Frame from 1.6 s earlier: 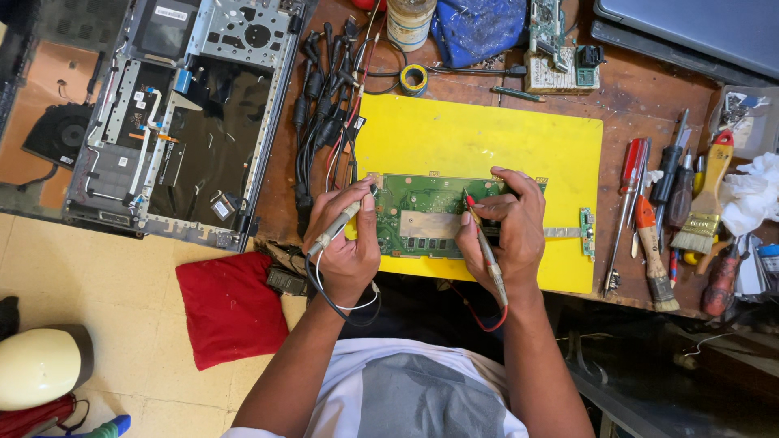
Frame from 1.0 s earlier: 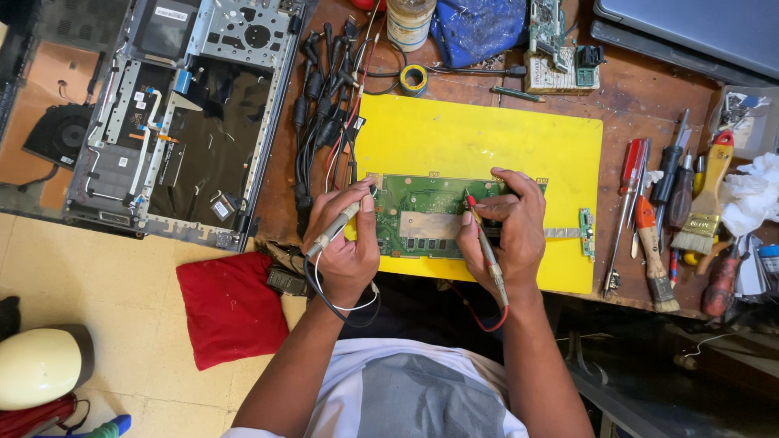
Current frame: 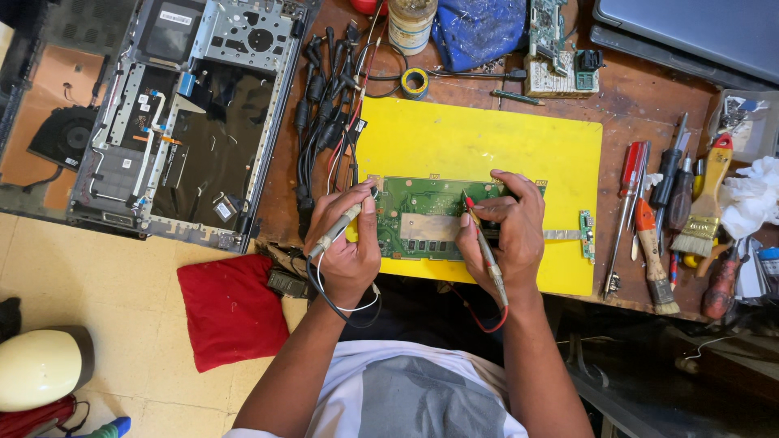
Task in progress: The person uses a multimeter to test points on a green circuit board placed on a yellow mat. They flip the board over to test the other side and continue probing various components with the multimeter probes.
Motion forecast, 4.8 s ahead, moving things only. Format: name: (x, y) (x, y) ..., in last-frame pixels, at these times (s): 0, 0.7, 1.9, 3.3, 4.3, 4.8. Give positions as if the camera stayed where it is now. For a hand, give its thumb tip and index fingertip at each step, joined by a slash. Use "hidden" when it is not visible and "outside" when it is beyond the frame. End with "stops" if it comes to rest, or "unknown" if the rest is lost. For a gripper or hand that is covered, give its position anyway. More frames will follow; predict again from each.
multimeter probe with red lead: (487, 251) (487, 251) (555, 286) (583, 292) (547, 305) (548, 304)
multimeter probe with black lead: (340, 226) (339, 226) (341, 227) (348, 202) stops
right hand: (467, 213)/(477, 216) (468, 212)/(478, 216) (547, 248)/(559, 252) (589, 258)/(602, 253) (528, 261)/(532, 263) (531, 260)/(532, 264)

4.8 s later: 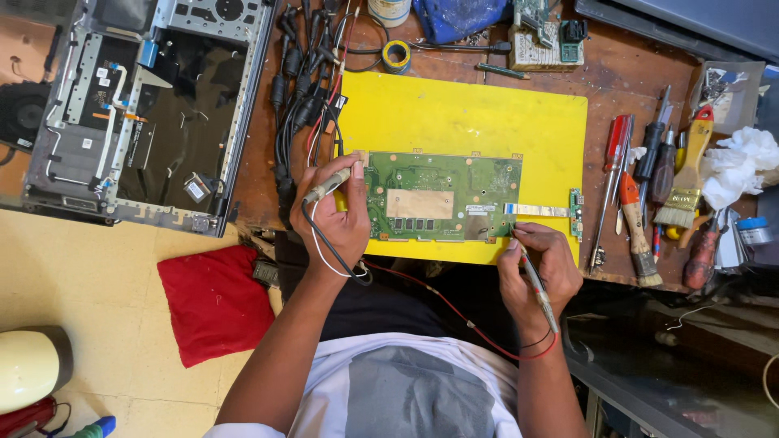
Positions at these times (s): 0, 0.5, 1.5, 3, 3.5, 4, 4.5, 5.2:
multimeter probe with red lead: (534, 280) (533, 280) (529, 284) (634, 284) (625, 283) (623, 278) (608, 279) (527, 292)
left hand: (357, 164)/(358, 158) (357, 163)/(357, 158) (359, 163)/(359, 158) (357, 163)/(364, 159) (357, 164)/(361, 162) (358, 164)/(361, 162) (351, 176)/(357, 163) (344, 174)/(354, 163)
right hand: (517, 236)/(518, 240) (517, 236)/(518, 241) (517, 236)/(516, 242) (606, 240)/(602, 237) (602, 235)/(601, 231) (612, 234)/(613, 226) (596, 237)/(596, 229) (506, 248)/(509, 240)

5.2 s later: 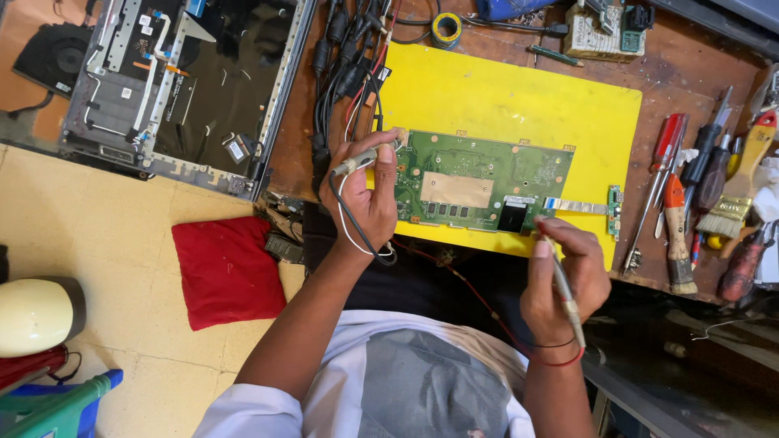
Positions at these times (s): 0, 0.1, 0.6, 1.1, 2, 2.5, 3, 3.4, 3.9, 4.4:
multimeter probe with red lead: (562, 285) (530, 285) (457, 260) (451, 258) stops
multimeter probe with black lead: (364, 159) (367, 159) (369, 150) (375, 142) stops
left hand: (387, 145)/(398, 135) (390, 145)/(399, 134) (396, 138)/(400, 134) (402, 135)/(400, 130) stops
right hand: (544, 239)/(548, 230) (507, 244)/(515, 237) (413, 227)/(420, 225) (414, 223)/(416, 222) stops

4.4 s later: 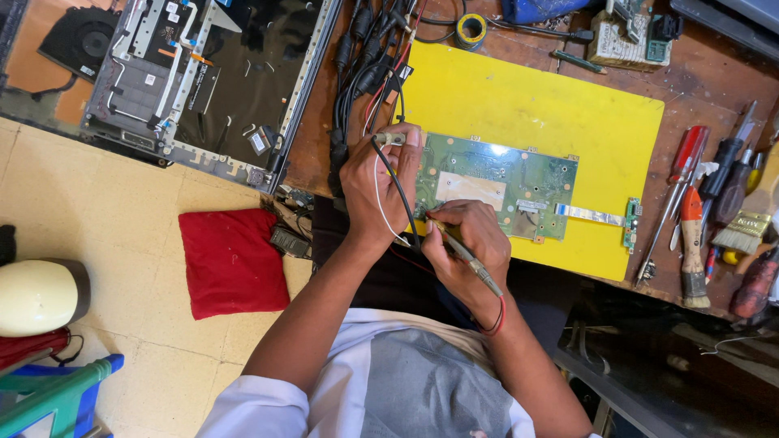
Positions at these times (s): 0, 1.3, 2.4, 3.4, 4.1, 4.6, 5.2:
green circuit board: (492, 186) (492, 186) (490, 187) (502, 183) (497, 137) stops
multimeter probe with red lead: (465, 254) (458, 255) (545, 247) (592, 196) (557, 251) (608, 233) (633, 208)
multimeter probe with black lead: (392, 139) (392, 138) (390, 118) (391, 126) (391, 175) (403, 159) (407, 171)
left hand: (423, 133)/(421, 129) (423, 133)/(421, 128) (424, 117)/(415, 121) (418, 112)/(429, 97) (415, 156)/(427, 138) (425, 140)/(436, 119) (428, 150)/(438, 134)
right hand: (431, 218)/(433, 219) (423, 223)/(424, 221) (501, 234)/(528, 202) (571, 175)/(620, 145) (550, 216)/(579, 206) (599, 186)/(605, 177) (648, 183)/(668, 174)

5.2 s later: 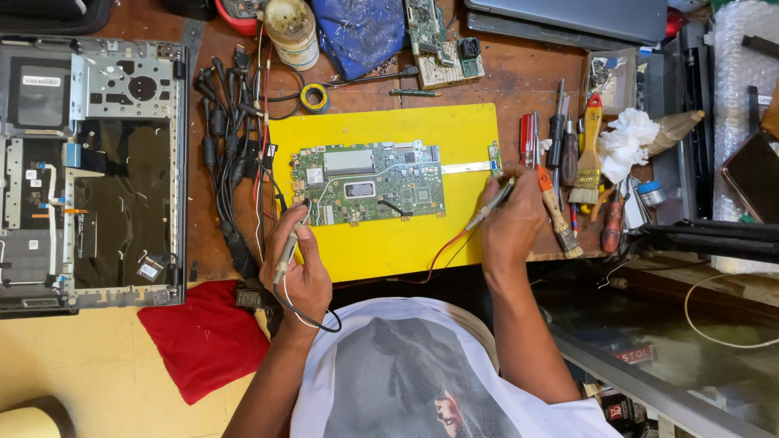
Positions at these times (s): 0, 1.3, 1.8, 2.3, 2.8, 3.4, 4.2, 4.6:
multimeter probe with red lead: (492, 204) (511, 212) (490, 248) (443, 226) stops
multimeter probe with black lead: (288, 249) (332, 245) (323, 247) (277, 258) (256, 244) (254, 225) (276, 243) (331, 214)
left hand: (300, 225)/(305, 209) (349, 225)/(344, 209) (338, 230)/(339, 219) (304, 229)/(298, 222) (284, 221)/(285, 219) (281, 206)/(284, 208) (293, 223)/(295, 231) (322, 221)/(311, 215)
right hand: (496, 181)/(506, 171) (495, 173)/(517, 175) (481, 204)/(466, 185) (403, 216)/(406, 205) (412, 210)/(410, 205) (414, 207)/(409, 205) (410, 207)/(405, 204) (407, 204)/(403, 200)

